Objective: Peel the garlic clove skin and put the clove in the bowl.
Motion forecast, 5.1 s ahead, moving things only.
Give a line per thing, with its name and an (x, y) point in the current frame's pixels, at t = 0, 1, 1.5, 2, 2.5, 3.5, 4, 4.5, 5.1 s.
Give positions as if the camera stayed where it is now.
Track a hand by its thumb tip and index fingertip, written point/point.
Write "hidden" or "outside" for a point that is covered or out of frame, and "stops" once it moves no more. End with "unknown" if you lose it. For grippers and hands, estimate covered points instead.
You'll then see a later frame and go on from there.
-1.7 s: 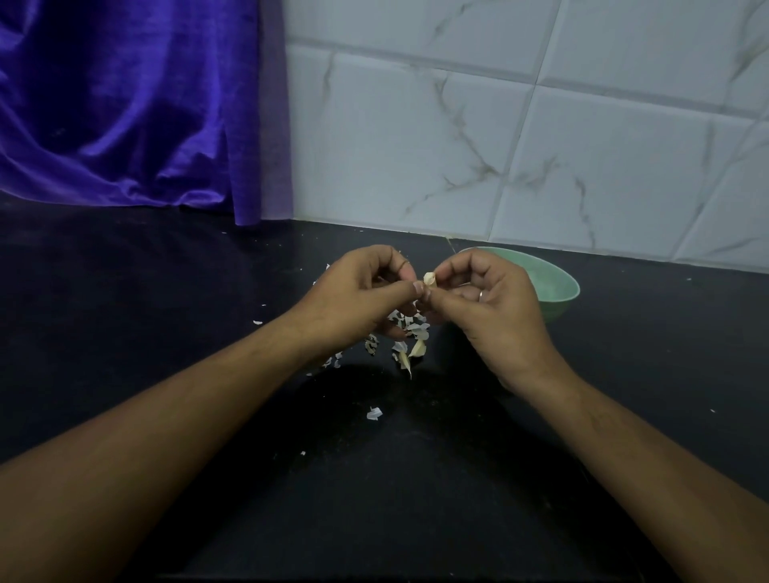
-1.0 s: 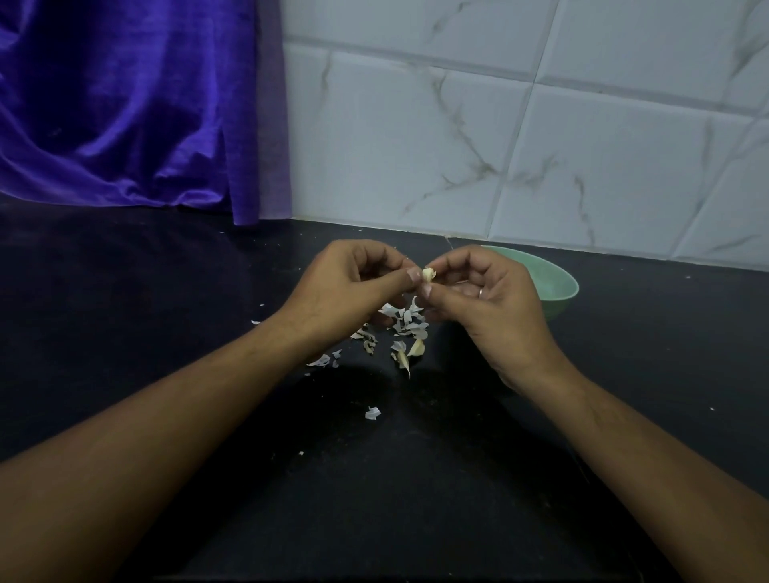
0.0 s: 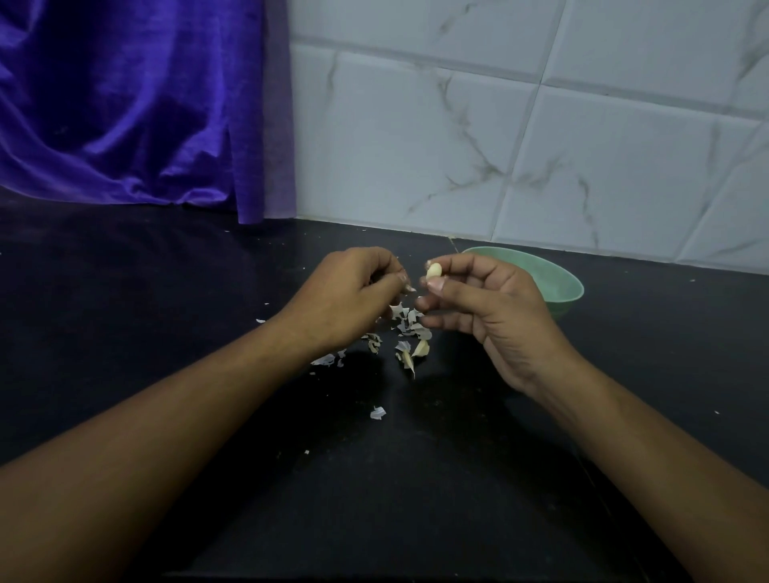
pale garlic clove: (434, 272) (424, 282) stops
left hand: (400, 274)/(403, 290) (411, 281)/(409, 292) (417, 283)/(410, 295) (411, 278)/(413, 289) (396, 282)/(414, 286) (393, 284)/(410, 284) (420, 280)/(407, 291) stops
right hand: (432, 286)/(429, 272) (427, 293)/(424, 277) (423, 294)/(419, 278) (425, 292)/(423, 277) (426, 292)/(424, 279) (427, 294)/(420, 284) (426, 297)/(423, 287) (424, 298)/(427, 291) (423, 295)/(425, 283)

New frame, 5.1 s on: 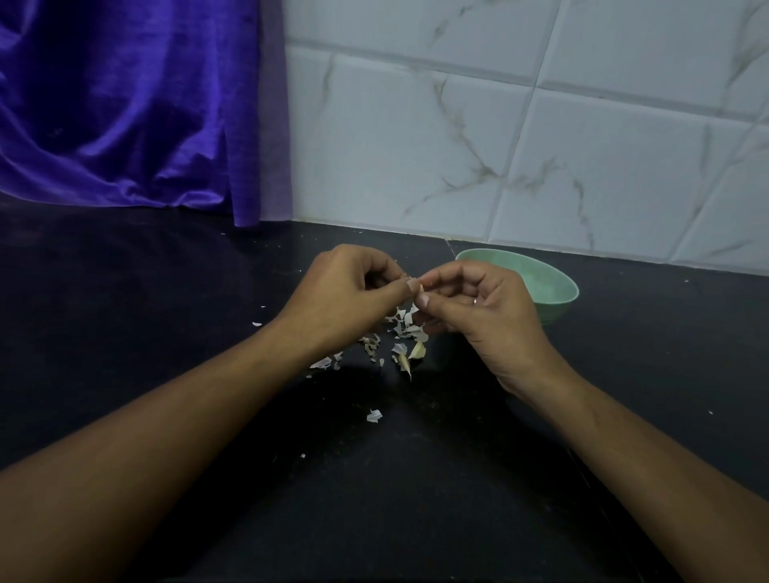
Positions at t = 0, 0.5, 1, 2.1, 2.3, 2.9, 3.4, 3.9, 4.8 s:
pale garlic clove: (421, 290) (416, 294) (414, 299) (420, 288) (422, 286) (420, 293) (434, 267) (428, 276) (419, 288)
left hand: (414, 278)/(410, 292) (414, 288)/(406, 300) (412, 298)/(400, 306) (408, 287)/(408, 304) (411, 284)/(413, 305) (407, 296)/(406, 311) (397, 289)/(396, 308) (381, 283)/(399, 296) (408, 281)/(409, 289)
right hand: (419, 297)/(421, 286) (419, 299)/(416, 292) (416, 305)/(409, 298) (420, 294)/(420, 283) (420, 294)/(423, 281) (415, 304)/(421, 292) (435, 276)/(432, 266) (433, 278)/(425, 268) (420, 300)/(419, 288)

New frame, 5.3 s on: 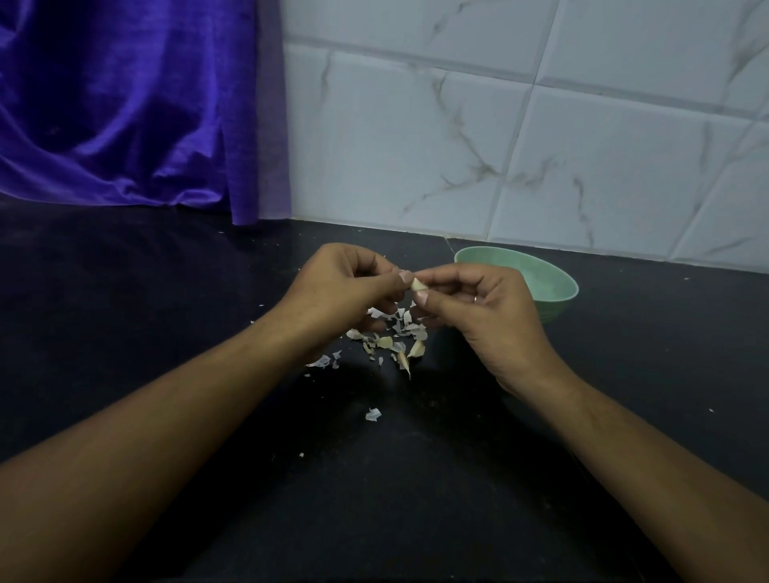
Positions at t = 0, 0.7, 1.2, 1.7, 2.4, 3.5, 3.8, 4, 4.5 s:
pale garlic clove: (418, 285) (421, 282) (417, 277) (421, 275) (420, 295) (417, 286) (417, 291) (417, 298) (421, 302)
left hand: (410, 278)/(401, 293) (410, 278)/(403, 290) (408, 283)/(404, 289) (410, 276)/(412, 275) (415, 295)/(415, 295) (408, 289)/(408, 284) (409, 291)/(407, 291) (414, 299)/(412, 297) (416, 302)/(417, 301)
right hand: (419, 296)/(416, 279) (425, 292)/(418, 276) (424, 284)/(414, 275) (430, 281)/(423, 282) (421, 304)/(420, 313) (421, 293)/(425, 294) (417, 300)/(419, 298) (414, 303)/(417, 307) (426, 312)/(422, 313)

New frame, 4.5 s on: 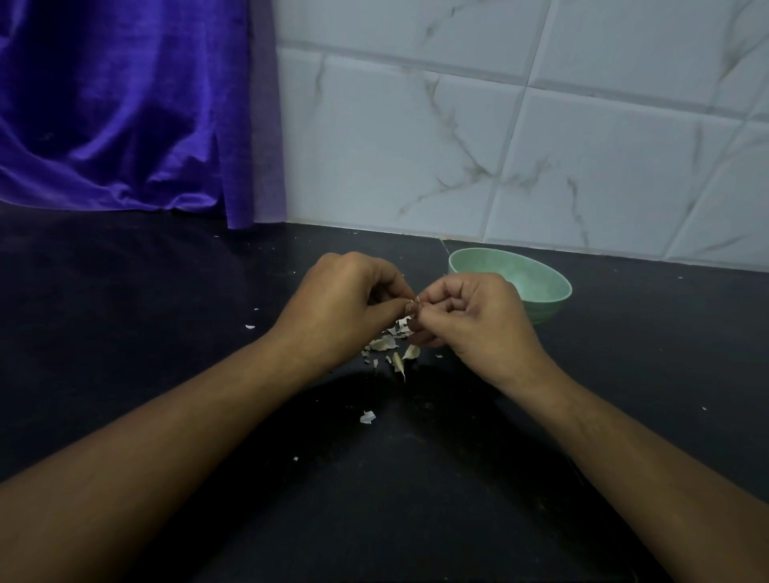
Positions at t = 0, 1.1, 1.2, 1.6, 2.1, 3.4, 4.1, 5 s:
pale garlic clove: (415, 304) (405, 285) (407, 286) (425, 274) hidden hidden hidden hidden
slender garlic clove: (398, 364) (398, 364) (398, 364) (398, 364) (398, 364) (398, 364) (403, 324) (413, 313)
left hand: (410, 304)/(411, 303) (406, 293)/(401, 279) (405, 291)/(402, 281) (402, 282)/(400, 285) (405, 281)/(400, 288) (403, 316)/(401, 318) (398, 326)/(397, 317) (415, 314)/(412, 306)
right hand: (420, 314)/(416, 315) (421, 301)/(430, 293) (415, 305)/(419, 280) (429, 280)/(432, 273) (519, 247)/(511, 239) (421, 345)/(423, 336) (418, 315)/(420, 321) (425, 316)/(426, 326)

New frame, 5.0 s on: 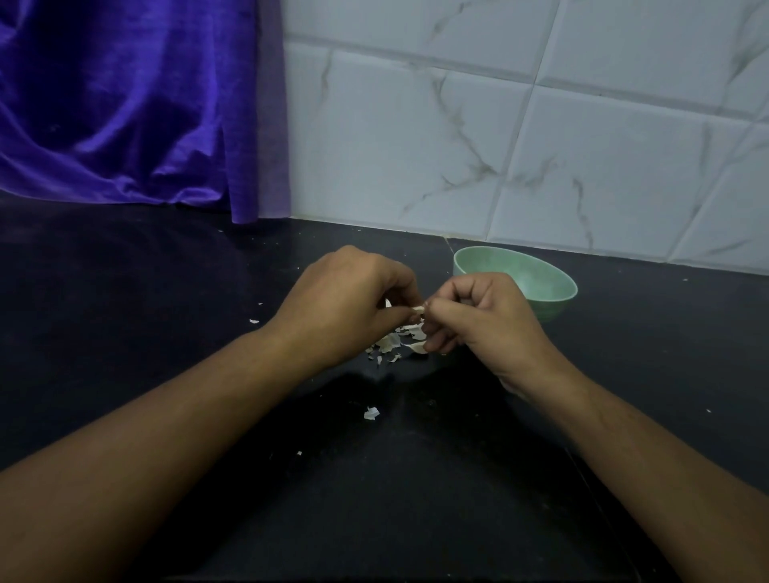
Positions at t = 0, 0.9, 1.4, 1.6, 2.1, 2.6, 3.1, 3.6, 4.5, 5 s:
slender garlic clove: (418, 310) (402, 242) (402, 264) (408, 276) (414, 304) (420, 296) (419, 281) (414, 283) (418, 300) (419, 272)
left hand: (420, 312)/(417, 303) (400, 254)/(409, 240) (404, 272)/(406, 265) (410, 283)/(408, 277) (415, 311)/(412, 304) (422, 303)/(417, 296) (418, 290)/(414, 283) (416, 291)/(413, 283) (418, 305)/(415, 296) (418, 284)/(418, 273)
right hand: (430, 314)/(430, 323) (427, 291)/(416, 299) (425, 286)/(418, 291) (421, 289)/(420, 289) (425, 315)/(421, 318) (432, 307)/(428, 312) (431, 293)/(428, 301) (425, 294)/(423, 297) (424, 308)/(422, 312) (425, 283)/(420, 290)

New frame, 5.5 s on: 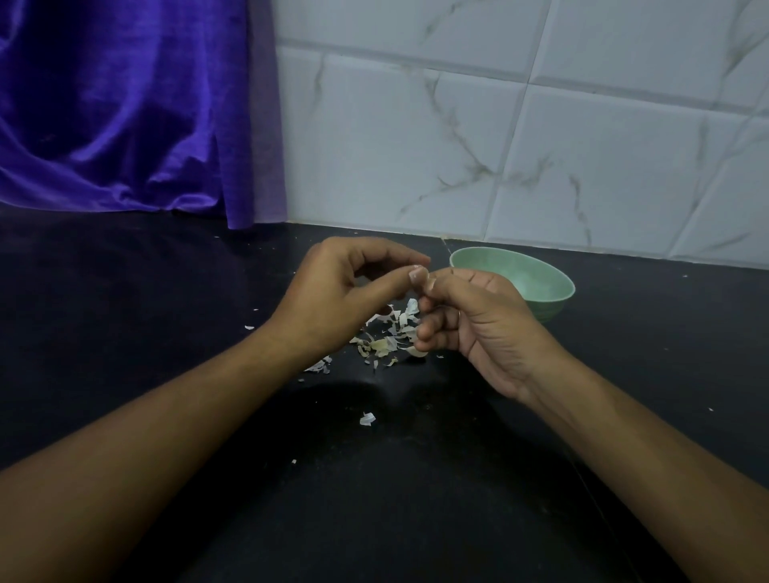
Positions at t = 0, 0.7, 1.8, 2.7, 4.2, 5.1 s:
slender garlic clove: (423, 272) (394, 250) (401, 269) (413, 287) (412, 289) (417, 273)
left hand: (414, 276)/(420, 263) (386, 241)/(401, 252) (394, 263)/(398, 268) (406, 287)/(407, 283) (401, 292)/(400, 300) (411, 276)/(405, 284)
right hand: (415, 283)/(416, 293) (417, 298)/(414, 308) (419, 303)/(432, 286) (416, 299)/(419, 288) (414, 296)/(408, 283) (427, 279)/(419, 272)

